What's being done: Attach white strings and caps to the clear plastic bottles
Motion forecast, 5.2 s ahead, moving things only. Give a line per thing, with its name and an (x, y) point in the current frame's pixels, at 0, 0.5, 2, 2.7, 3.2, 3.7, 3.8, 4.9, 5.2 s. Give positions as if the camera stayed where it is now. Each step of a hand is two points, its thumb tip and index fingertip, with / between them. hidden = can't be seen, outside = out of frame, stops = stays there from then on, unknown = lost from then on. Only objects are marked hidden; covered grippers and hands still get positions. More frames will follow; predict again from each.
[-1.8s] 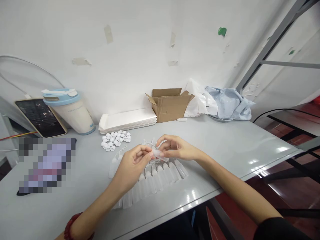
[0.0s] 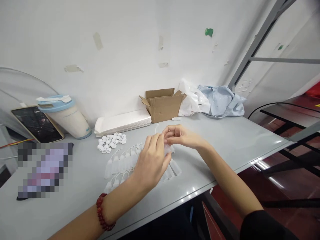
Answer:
clear plastic bottle: (177, 119) (177, 119) (177, 119) (138, 144) (138, 145) (139, 144) (139, 144) (149, 135) (147, 136)
short white string: hidden hidden hidden (130, 134) (131, 145) (134, 139) (135, 134) (141, 128) (137, 130)
left hand: (168, 150)/(169, 136) (183, 171)/(184, 163) (137, 142)/(140, 143) (128, 143)/(128, 144) (132, 148)/(134, 148) (132, 150)/(137, 145) (133, 150)/(137, 145) (125, 137)/(128, 137) (121, 136)/(123, 136)
right hand: (165, 142)/(163, 140) (182, 139)/(183, 142) (179, 124)/(178, 122) (140, 148)/(137, 143) (143, 149)/(137, 144) (143, 149)/(137, 142) (143, 149)/(136, 140) (147, 138)/(144, 132) (148, 139)/(143, 133)

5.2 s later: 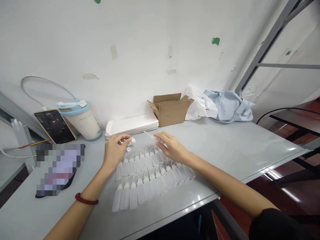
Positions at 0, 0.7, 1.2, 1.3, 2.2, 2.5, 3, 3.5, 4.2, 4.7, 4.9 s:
clear plastic bottle: (157, 139) (151, 148) (152, 148) (152, 149) (152, 150) (152, 151) (152, 151) (151, 151) (153, 149) (152, 151) (152, 153)
white bottle cap: (130, 139) (146, 147) (146, 148) (146, 149) (146, 150) (145, 151) (145, 151) (146, 153) (146, 152) (148, 154) (148, 155)
short white string: (147, 133) (139, 150) (138, 150) (137, 150) (139, 151) (138, 153) (137, 154) hidden hidden (140, 157) (140, 157)
left hand: (131, 138)/(132, 139) (143, 146)/(140, 145) (147, 147)/(148, 155) (147, 147)/(148, 155) (148, 152)/(149, 150) (149, 153)/(150, 155) (149, 152)/(150, 157) (149, 152)/(149, 164) (149, 150)/(149, 165) (150, 156)/(149, 159) (149, 158)/(150, 160)
right hand: (157, 143)/(152, 137) (155, 150)/(150, 146) (156, 149)/(152, 147) (157, 148)/(151, 148) (154, 153)/(150, 149) (154, 153)/(149, 150) (155, 152)/(149, 149) (155, 153)/(148, 151) (154, 152)/(152, 149) (154, 146)/(155, 153) (154, 146)/(156, 154)

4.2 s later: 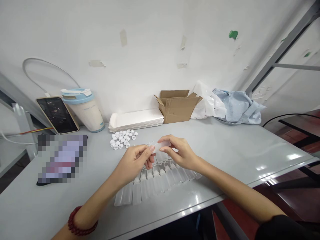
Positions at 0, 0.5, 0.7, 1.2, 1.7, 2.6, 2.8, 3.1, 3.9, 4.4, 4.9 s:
clear plastic bottle: hidden hidden hidden hidden hidden (182, 149) (182, 149) (182, 149) (181, 144) (158, 156) (159, 156)
clear plastic bottle: (159, 145) (159, 147) (159, 149) (157, 149) (168, 130) (170, 126) stops
white bottle cap: (152, 148) (154, 150) (154, 151) (152, 151) (162, 129) stops
white bottle cap: hidden hidden hidden hidden hidden hidden hidden hidden (137, 141) (150, 145) (153, 144)
short white string: hidden hidden hidden hidden hidden (179, 139) (179, 139) hidden hidden (147, 141) (148, 142)
left hand: (156, 146)/(155, 162) (156, 153)/(155, 155) (155, 154)/(156, 156) (157, 152)/(155, 163) (134, 141)/(135, 143) (127, 144)/(129, 147) (125, 146)/(127, 148) (126, 145)/(129, 145) (137, 138)/(141, 137) (150, 143)/(155, 142) (153, 144)/(155, 143)
right hand: (161, 148)/(159, 145) (161, 142)/(161, 150) (161, 142)/(162, 151) (161, 144)/(159, 150) (169, 127)/(171, 135) (176, 127)/(175, 122) (176, 129)/(177, 130) (181, 143)/(182, 143) (178, 138)/(182, 140) (158, 153)/(154, 158) (157, 153)/(156, 160)

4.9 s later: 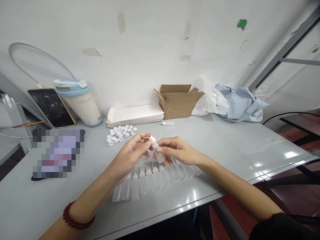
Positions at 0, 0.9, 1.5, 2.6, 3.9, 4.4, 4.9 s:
clear plastic bottle: (158, 153) (161, 150) (161, 147) (158, 143) (159, 139) stops
short white string: (147, 138) (143, 138) (143, 140) (143, 142) hidden (144, 144) (144, 144)
left hand: (152, 140)/(154, 139) (153, 142)/(153, 145) (154, 141)/(156, 143) (154, 142)/(154, 147) (153, 142)/(153, 146) (152, 145)/(154, 146) (154, 143)/(155, 150)
right hand: (157, 149)/(155, 157) (160, 144)/(156, 153) (159, 140)/(157, 147) (159, 143)/(159, 141) (160, 140)/(158, 136) (162, 139)/(160, 142) (163, 139)/(160, 138)

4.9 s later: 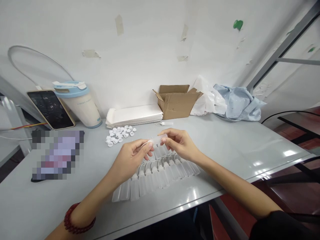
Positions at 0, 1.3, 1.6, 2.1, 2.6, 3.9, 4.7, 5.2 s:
clear plastic bottle: (158, 141) (156, 145) (155, 146) (157, 147) (170, 123) stops
white bottle cap: (150, 143) (150, 147) (149, 149) (151, 150) (164, 123) stops
left hand: (153, 143)/(154, 150) (152, 145)/(152, 156) (155, 148)/(149, 161) (158, 151)/(152, 160) (120, 139)/(124, 136) (126, 141)/(128, 141) (131, 139)/(133, 137) (136, 141)/(136, 139)
right hand: (161, 139)/(159, 139) (159, 138)/(161, 145) (159, 139)/(160, 146) (159, 141)/(163, 146) (170, 124)/(175, 123) (170, 130)/(168, 131) (177, 134)/(179, 137) (177, 145)/(187, 142)

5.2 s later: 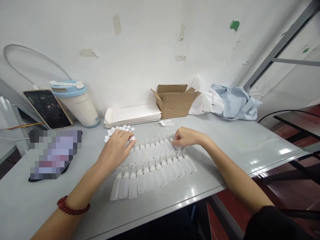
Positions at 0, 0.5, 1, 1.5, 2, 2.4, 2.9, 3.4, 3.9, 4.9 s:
clear plastic bottle: (175, 143) (166, 134) (156, 147) (157, 145) (158, 146) (158, 145) (158, 146) (157, 140) stops
white bottle cap: (133, 138) (146, 143) (148, 143) (149, 145) (150, 146) (151, 145) (150, 147) (148, 142) (149, 144) (151, 146)
left hand: (134, 140)/(134, 139) (147, 144)/(149, 143) (150, 144)/(154, 142) (150, 147)/(154, 145) (152, 146)/(150, 156) (153, 147)/(153, 149) (154, 149)/(153, 152) (151, 144)/(149, 154) (151, 147)/(151, 148) (151, 148)/(150, 157)
right hand: (175, 144)/(185, 140) (166, 136)/(171, 140) (158, 149)/(157, 154) (157, 142)/(155, 142) (157, 139)/(158, 141) (158, 137)/(160, 141) (158, 138)/(160, 141) (156, 142)/(156, 139) (157, 137)/(161, 145) (158, 138)/(159, 144)

